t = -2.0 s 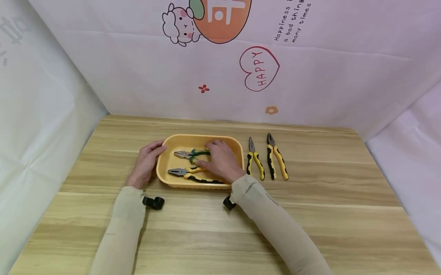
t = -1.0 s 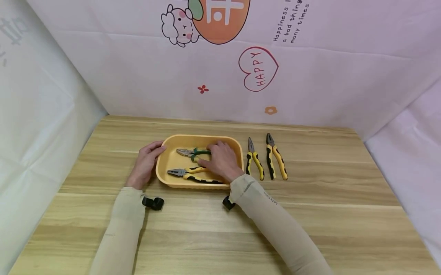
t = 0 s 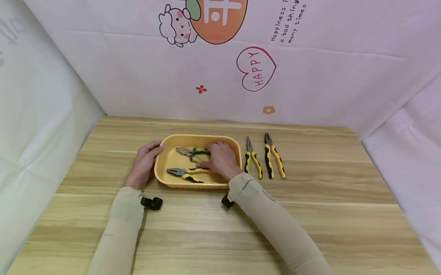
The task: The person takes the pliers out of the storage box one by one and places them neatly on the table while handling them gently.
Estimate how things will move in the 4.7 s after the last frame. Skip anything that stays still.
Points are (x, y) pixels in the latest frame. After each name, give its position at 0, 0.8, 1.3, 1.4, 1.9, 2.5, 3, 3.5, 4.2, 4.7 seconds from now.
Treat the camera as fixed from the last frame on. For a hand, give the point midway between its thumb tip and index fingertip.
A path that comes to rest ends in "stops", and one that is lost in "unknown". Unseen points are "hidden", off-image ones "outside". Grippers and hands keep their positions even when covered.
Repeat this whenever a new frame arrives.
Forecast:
green and yellow handled pliers: (196, 154) (197, 155) (197, 155) (197, 155) (198, 151) (201, 147) (212, 146) (231, 145) (250, 144) (265, 144)
right hand: (204, 157) (207, 158) (206, 156) (206, 157) (206, 156) (210, 154) (222, 154) (238, 153) (257, 151) (271, 150)

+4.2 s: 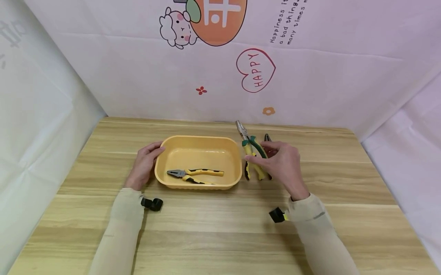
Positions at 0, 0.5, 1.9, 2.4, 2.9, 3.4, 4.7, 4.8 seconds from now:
green and yellow handled pliers: (250, 145) (265, 144) (291, 150) (292, 154) (292, 154) (291, 154) stops
right hand: (257, 152) (270, 150) (296, 156) (297, 161) (297, 164) (298, 164) (288, 152) (286, 153)

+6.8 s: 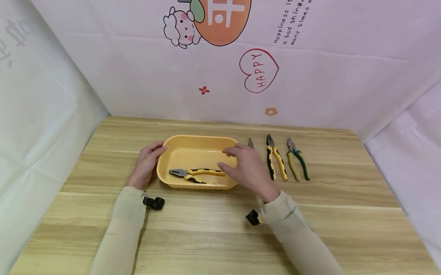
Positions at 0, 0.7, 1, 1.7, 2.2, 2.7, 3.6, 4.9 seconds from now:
yellow and black combination pliers: (194, 175) (194, 175) (194, 175) (194, 175) (194, 175) (192, 174) (195, 172) (203, 157)
right hand: (225, 159) (209, 164) (208, 167) (208, 171) (208, 173) (208, 175) (207, 174) (216, 163)

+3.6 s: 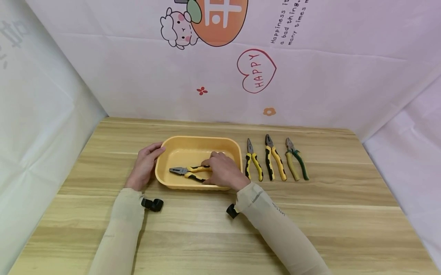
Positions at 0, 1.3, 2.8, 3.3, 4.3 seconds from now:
yellow and black combination pliers: (194, 173) (202, 158) (242, 148) (259, 146) (293, 150)
right hand: (206, 175) (215, 164) (252, 156) (269, 155) (298, 155)

